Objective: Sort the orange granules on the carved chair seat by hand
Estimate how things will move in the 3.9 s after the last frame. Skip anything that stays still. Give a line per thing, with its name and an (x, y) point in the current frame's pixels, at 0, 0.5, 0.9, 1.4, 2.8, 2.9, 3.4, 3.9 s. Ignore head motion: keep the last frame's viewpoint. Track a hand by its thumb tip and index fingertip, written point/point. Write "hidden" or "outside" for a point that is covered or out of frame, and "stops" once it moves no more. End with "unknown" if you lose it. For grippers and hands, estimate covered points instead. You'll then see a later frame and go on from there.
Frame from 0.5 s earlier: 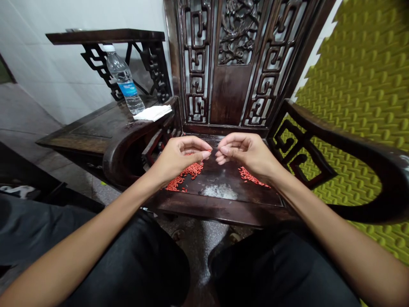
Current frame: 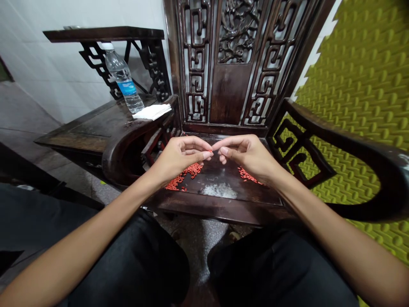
right hand: (215, 150)/(213, 150) (217, 148)/(218, 146) (214, 149)/(217, 150) (214, 150)/(212, 151) (213, 152)/(211, 155) (212, 154)/(212, 156) (211, 155)/(213, 158) (207, 160)/(211, 161)

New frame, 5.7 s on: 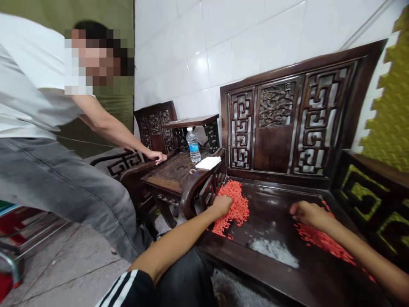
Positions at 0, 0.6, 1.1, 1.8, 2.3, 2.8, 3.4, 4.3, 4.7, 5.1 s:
small orange granule: hidden hidden hidden hidden (259, 206) (266, 202) (272, 203) stops
left hand: (232, 210)/(230, 204) (232, 207)/(229, 202) (232, 201)/(233, 202) (273, 220)/(277, 224) (260, 209)/(261, 208) (270, 205)/(267, 201) (273, 205)/(271, 202) stops
right hand: (297, 217)/(294, 217) (275, 244)/(270, 238) (277, 243)/(273, 243) (279, 236)/(270, 236) (276, 229)/(269, 231) (273, 204)/(275, 202) (276, 202)/(279, 204) (276, 201)/(276, 199) (275, 203)/(273, 202) (274, 203)/(274, 202)

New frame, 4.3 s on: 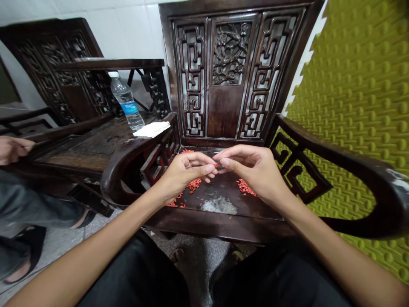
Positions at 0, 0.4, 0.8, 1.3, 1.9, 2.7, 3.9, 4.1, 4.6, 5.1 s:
left hand: (218, 168)/(215, 167) (217, 168)/(215, 167) (217, 167)/(215, 167) (216, 164)/(217, 166) (214, 162)/(215, 165) (216, 163)/(216, 166) (215, 162)/(214, 166) (215, 163)/(214, 167) (200, 178)/(200, 178) (193, 187)/(190, 184)
right hand: (217, 163)/(218, 161) (216, 165)/(215, 165) (215, 165)/(216, 165) (218, 166)/(215, 163) (219, 165)/(216, 161) (221, 169)/(219, 171) (218, 165)/(217, 164) (217, 166)/(216, 165) (229, 173)/(226, 174) (232, 187)/(226, 185)

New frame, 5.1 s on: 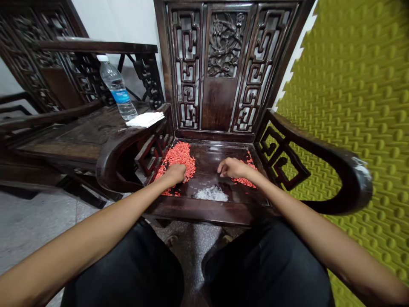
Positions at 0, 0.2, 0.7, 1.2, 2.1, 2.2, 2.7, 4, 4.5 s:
small orange granule: hidden hidden hidden hidden (196, 158) (194, 157) (194, 157) (197, 150) (199, 144)
left hand: (188, 178)/(184, 175) (188, 179)/(185, 177) (190, 179)/(187, 176) (184, 174)/(186, 175) (198, 159)/(198, 158) (197, 159)/(197, 157) (196, 159)/(195, 156) (197, 150)/(196, 148) (199, 146)/(200, 142)
right hand: (225, 177)/(219, 175) (212, 192)/(209, 189) (248, 203)/(247, 199) (252, 188)/(249, 189) (212, 188)/(206, 192) (213, 186)/(207, 190) (212, 183)/(206, 187) (203, 153)/(206, 153) (207, 148)/(208, 146)

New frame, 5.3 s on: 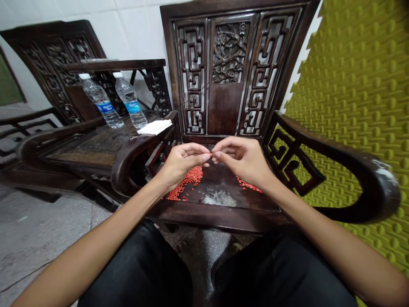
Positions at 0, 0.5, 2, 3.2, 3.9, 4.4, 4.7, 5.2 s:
left hand: (212, 158)/(210, 153) (211, 156)/(209, 153) (214, 162)/(210, 155) (191, 189)/(190, 186) (196, 186)/(194, 183) unknown
right hand: (212, 154)/(214, 155) (210, 155)/(211, 154) (214, 159)/(213, 163) (232, 173)/(232, 170) (213, 201)/(210, 198) (217, 194)/(212, 197) (218, 189)/(210, 190) (214, 188)/(210, 191)

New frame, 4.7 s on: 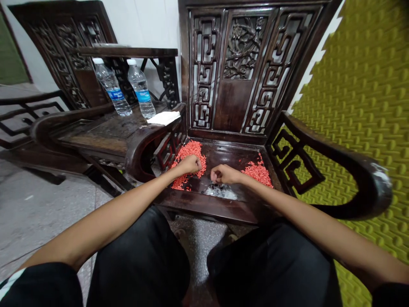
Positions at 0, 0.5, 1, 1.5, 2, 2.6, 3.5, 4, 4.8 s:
small orange granule: hidden hidden hidden hidden hidden (207, 159) (222, 144) (225, 147) (223, 147)
left hand: (200, 170)/(200, 170) (200, 166)/(204, 167) (204, 166)/(204, 165) (203, 165)/(204, 163) (202, 166)/(204, 164) (208, 160)/(208, 159) (224, 145)/(223, 143) (229, 150)/(223, 139) (227, 150)/(220, 141)
right hand: (220, 182)/(213, 183) (217, 180)/(213, 183) (215, 182)/(213, 184) (212, 184)/(214, 182) (215, 181)/(212, 183) (215, 175)/(213, 178) (228, 144)/(230, 140) (229, 144)/(232, 139) (225, 147)/(227, 143)

